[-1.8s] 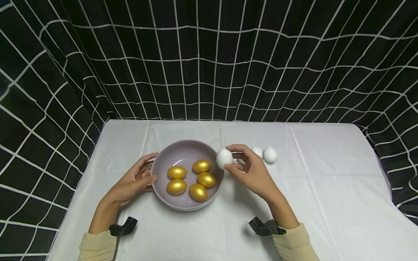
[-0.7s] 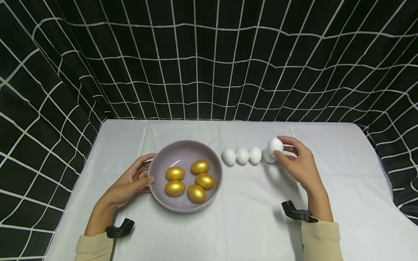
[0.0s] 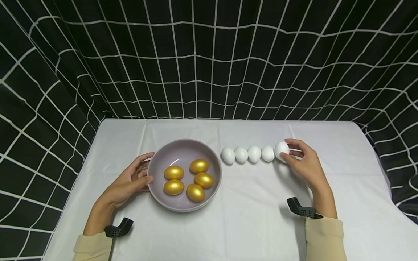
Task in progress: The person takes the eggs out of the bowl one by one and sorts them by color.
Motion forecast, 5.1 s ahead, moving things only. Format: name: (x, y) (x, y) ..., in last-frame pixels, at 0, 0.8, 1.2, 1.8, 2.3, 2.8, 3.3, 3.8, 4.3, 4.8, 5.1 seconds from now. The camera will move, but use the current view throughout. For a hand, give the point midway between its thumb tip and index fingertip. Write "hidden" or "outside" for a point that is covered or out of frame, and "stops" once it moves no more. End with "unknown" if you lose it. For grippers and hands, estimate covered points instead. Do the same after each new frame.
right hand: (285, 146) (283, 149) (281, 148) (276, 147) (250, 145) (225, 148) (205, 161) (203, 165) (204, 169) (204, 166) (207, 164)

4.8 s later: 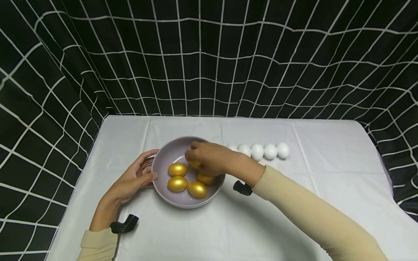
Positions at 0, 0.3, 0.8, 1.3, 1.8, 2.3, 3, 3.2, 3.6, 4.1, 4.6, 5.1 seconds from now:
golden egg: (196, 163) (199, 159) (218, 155) (236, 160) (238, 178) (237, 185) (235, 184) (232, 188) stops
right hand: (208, 163) (210, 162) (224, 154) (242, 158) (244, 173) (242, 178) (241, 175) (242, 172) (228, 164) (209, 168) (211, 178) (210, 175)

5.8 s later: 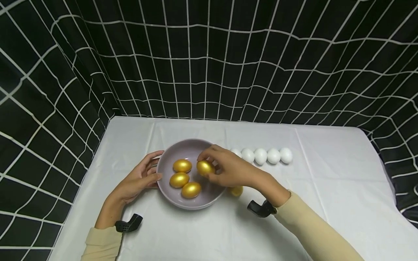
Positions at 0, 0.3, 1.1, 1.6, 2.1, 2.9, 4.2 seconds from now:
golden egg: (206, 168) (212, 165) (248, 172) (252, 181) (251, 184) (249, 186) hidden
right hand: (213, 165) (219, 163) (253, 167) (257, 175) (255, 178) (256, 169) (216, 170)

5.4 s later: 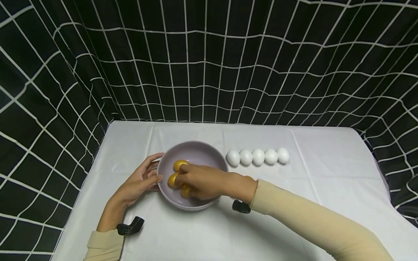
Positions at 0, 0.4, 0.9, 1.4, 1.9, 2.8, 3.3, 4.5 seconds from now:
golden egg: (187, 191) (187, 188) (188, 189) (194, 180) (212, 168) (252, 169) (265, 179) (263, 184)
right hand: (195, 184) (194, 185) (196, 185) (203, 178) (220, 166) (258, 165) (269, 174) (265, 174)

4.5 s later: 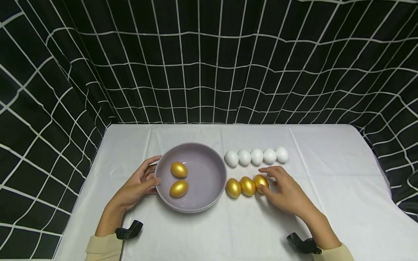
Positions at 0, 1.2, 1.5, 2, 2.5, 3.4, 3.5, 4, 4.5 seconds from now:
golden egg: (179, 188) (179, 188) (179, 188) (172, 187) (170, 186) (187, 171) (190, 170) (223, 165) (250, 163)
right hand: (263, 174) (208, 170) (195, 173) (186, 184) (187, 185) (199, 172) (202, 169) (230, 164) (254, 162)

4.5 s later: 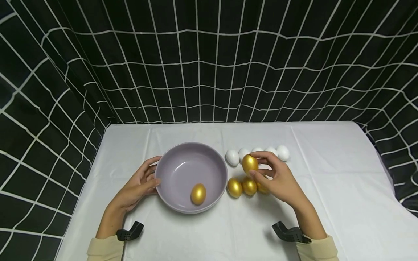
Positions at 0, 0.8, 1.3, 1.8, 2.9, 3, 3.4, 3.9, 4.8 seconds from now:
golden egg: (250, 164) (273, 172) (276, 178) (276, 180) (284, 178) stops
golden egg: (198, 194) (198, 194) (198, 194) (198, 194) (198, 194) (198, 194) (198, 194) (198, 194) (189, 191)
right hand: (255, 161) (274, 167) (277, 173) (276, 173) (247, 163) (241, 163) (221, 164) (202, 182) (194, 188)

